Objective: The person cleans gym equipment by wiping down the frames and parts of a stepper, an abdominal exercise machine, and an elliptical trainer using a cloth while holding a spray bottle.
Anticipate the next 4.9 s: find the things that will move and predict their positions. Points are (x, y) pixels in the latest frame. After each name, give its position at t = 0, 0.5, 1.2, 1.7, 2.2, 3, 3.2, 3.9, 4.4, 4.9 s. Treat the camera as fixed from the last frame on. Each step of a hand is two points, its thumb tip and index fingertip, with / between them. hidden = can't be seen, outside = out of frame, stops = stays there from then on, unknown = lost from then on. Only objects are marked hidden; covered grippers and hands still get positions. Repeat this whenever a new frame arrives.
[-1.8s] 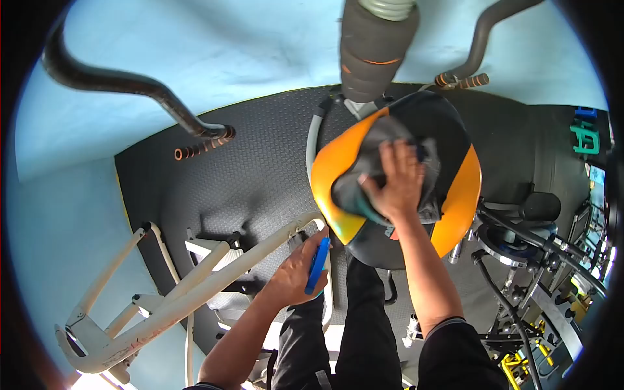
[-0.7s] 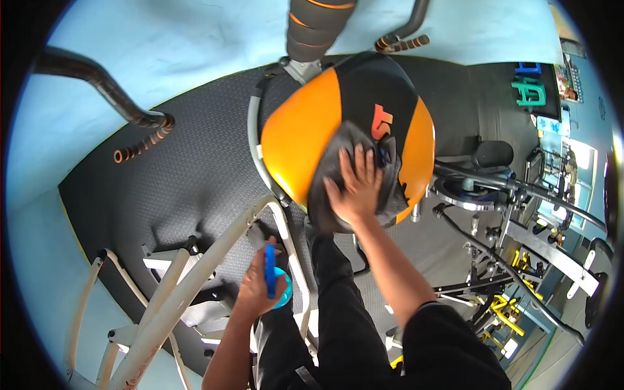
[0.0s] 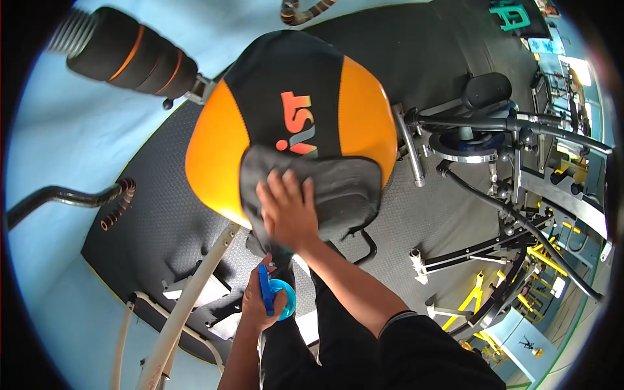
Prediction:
blue and gray cleaning cloth: (312, 197) (356, 156) (422, 111) (325, 37) hidden hidden hidden (277, 8) (319, 14) (81, 98)
teal spray bottle with blue trigger: (275, 295) (308, 263) (351, 234) (239, 242) (84, 286) (146, 138) (180, 121) (242, 81) (225, 138) (69, 265)
left hand: (282, 293)/(265, 259) (316, 260)/(298, 228) (358, 234)/(339, 203) (254, 239)/(212, 184) (96, 281)/(63, 223) (162, 150)/(114, 60) (200, 109)/(161, 78) (252, 79)/(213, 53) (232, 146)/(191, 94) (75, 256)/(26, 230)
right hand: (275, 212)/(269, 186) (334, 167)/(332, 140) (440, 99)/(429, 99) (383, 93)/(362, 68) unknown

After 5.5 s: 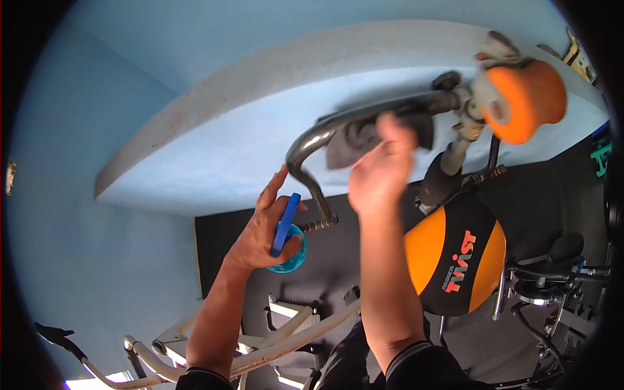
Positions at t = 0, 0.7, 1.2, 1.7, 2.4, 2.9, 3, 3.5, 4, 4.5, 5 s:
blue and gray cleaning cloth: (375, 138) (302, 155) (288, 140) (284, 160) (343, 222) (466, 215) (485, 172) (467, 140) (460, 144) (441, 176) (418, 263)
teal spray bottle with blue trigger: (287, 241) (258, 231) (259, 229) (263, 236) (291, 248) (304, 251) (310, 252) (340, 260) (364, 268) (374, 280) (371, 301)
left hand: (294, 242)/(300, 212) (261, 232)/(271, 209) (266, 232)/(273, 205) (269, 236)/(274, 215) (295, 248)/(299, 233) (309, 252)/(317, 237) (316, 254)/(323, 237) (348, 263)/(350, 241) (369, 271)/(371, 242) (378, 281)/(377, 259) (376, 302)/(373, 276)
right hand: (395, 120)/(375, 114) (270, 140)/(296, 135) (261, 161)/(278, 149) (290, 156)/(329, 136) (350, 219)/(356, 219) (458, 232)/(476, 226) (466, 187)/(487, 175) (451, 159)/(456, 138) (447, 163)/(452, 142) (441, 205)/(440, 194) (420, 271)/(426, 267)

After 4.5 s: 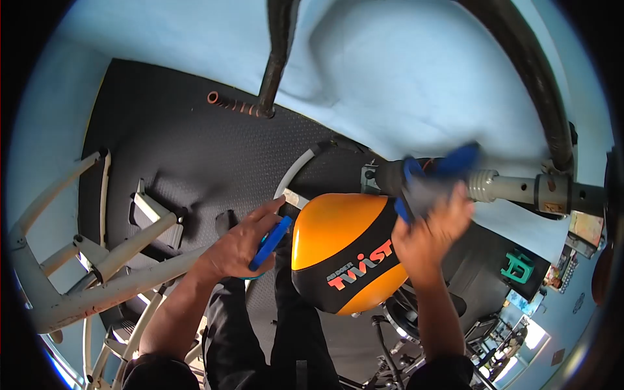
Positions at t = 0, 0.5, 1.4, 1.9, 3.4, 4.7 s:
blue and gray cleaning cloth: (433, 182) (326, 252) (262, 343) (297, 375) (331, 346) (348, 290)
teal spray bottle with blue trigger: (263, 253) (247, 276) (246, 337) (290, 377) (303, 352) (311, 311)
left hand: (268, 257)/(281, 225) (253, 278)/(262, 242) (250, 338)/(265, 322) (292, 378)/(302, 366) (310, 352)/(315, 343) (316, 310)/(324, 297)
right hand: (407, 215)/(415, 200) (325, 264)/(334, 262) (250, 354)/(257, 344) (291, 382)/(296, 375) (329, 350)/(334, 345) (335, 295)/(341, 289)

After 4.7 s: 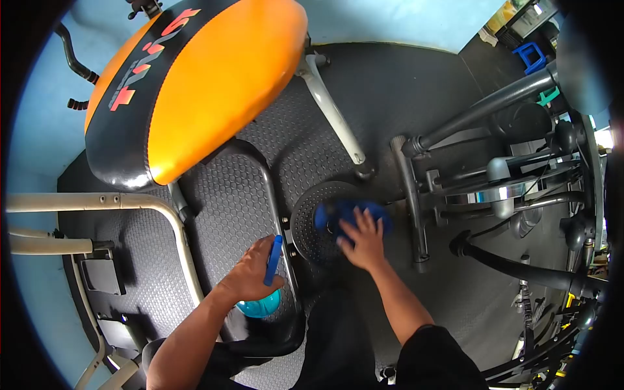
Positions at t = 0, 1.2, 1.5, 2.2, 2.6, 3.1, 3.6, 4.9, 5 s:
blue and gray cleaning cloth: (351, 220) (354, 202) (340, 252) (327, 202) (349, 235) (343, 199) (329, 248) hidden hidden
teal spray bottle with blue trigger: (263, 286) (301, 291) (291, 273) (290, 273) (297, 297) (286, 270) (298, 301) (177, 313) (179, 316)
left hand: (276, 279)/(272, 240) (315, 290)/(317, 265) (307, 269)/(305, 241) (306, 270)/(306, 249) (312, 292)/(313, 267) (299, 268)/(300, 243) (313, 300)/(319, 273) (185, 324)/(191, 273) (187, 329)/(193, 278)
right hand: (337, 245)/(337, 226) (339, 219)/(347, 208) (325, 269)/(334, 248) (317, 220)/(316, 204) (329, 258)/(336, 240) (346, 226)/(338, 209) (329, 274)/(327, 255) (252, 169)/(264, 160) (238, 163)/(247, 150)

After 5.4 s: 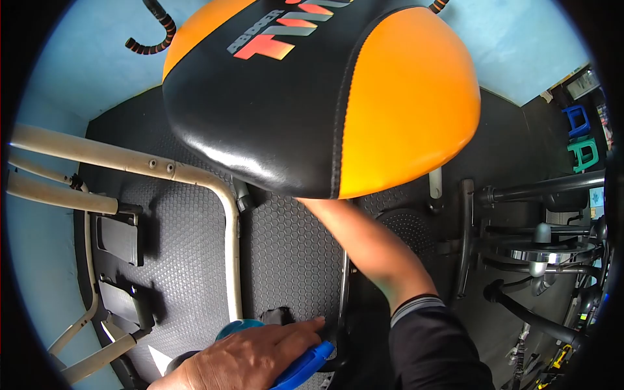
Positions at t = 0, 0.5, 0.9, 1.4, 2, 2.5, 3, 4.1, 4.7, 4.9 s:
blue and gray cleaning cloth: hidden (346, 186) (344, 203) (351, 273) (357, 364) (336, 360) (316, 356) (550, 364) (553, 320) (552, 332)
teal spray bottle with blue trigger: (268, 351) (256, 369) (252, 389) outside outside outside outside outside outside outside
left hand: (302, 384)/(323, 326) outside/(309, 353) outside/(312, 376) outside/(303, 379) outside outside outside outside/(440, 380) outside outside
right hand: (310, 155)/(311, 140) (341, 197)/(347, 190) (335, 226)/(341, 208) (330, 314)/(329, 307) (331, 355)/(337, 349) (326, 376)/(328, 359) (265, 356)/(261, 350) unknown

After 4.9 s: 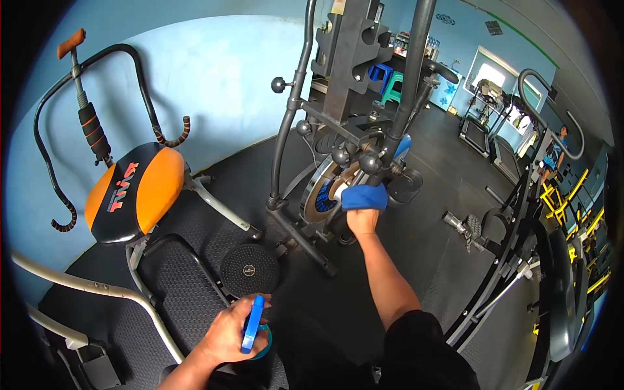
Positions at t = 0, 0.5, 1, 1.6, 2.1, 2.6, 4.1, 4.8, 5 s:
blue and gray cleaning cloth: (364, 198) (353, 225) (372, 189) (354, 234) (362, 266) (356, 241) (410, 112) (410, 48) (404, 88)
teal spray bottle with blue trigger: (256, 333) (331, 303) (348, 271) (337, 258) (336, 267) (344, 271) (352, 259) (356, 255) (358, 255)
left hand: (265, 336)/(265, 304) (340, 299)/(345, 270) (359, 264)/(358, 243) (343, 258)/(343, 244) (343, 264)/(347, 247) (349, 268)/(352, 253) (359, 260)/(358, 233) stops
right hand: (350, 197)/(352, 189) (349, 217)/(350, 218) (362, 181)/(365, 181) (347, 226)/(354, 223) (354, 264)/(355, 259) (343, 247)/(345, 246) (392, 95)/(419, 79) (402, 21)/(415, 20) (395, 70)/(406, 63)

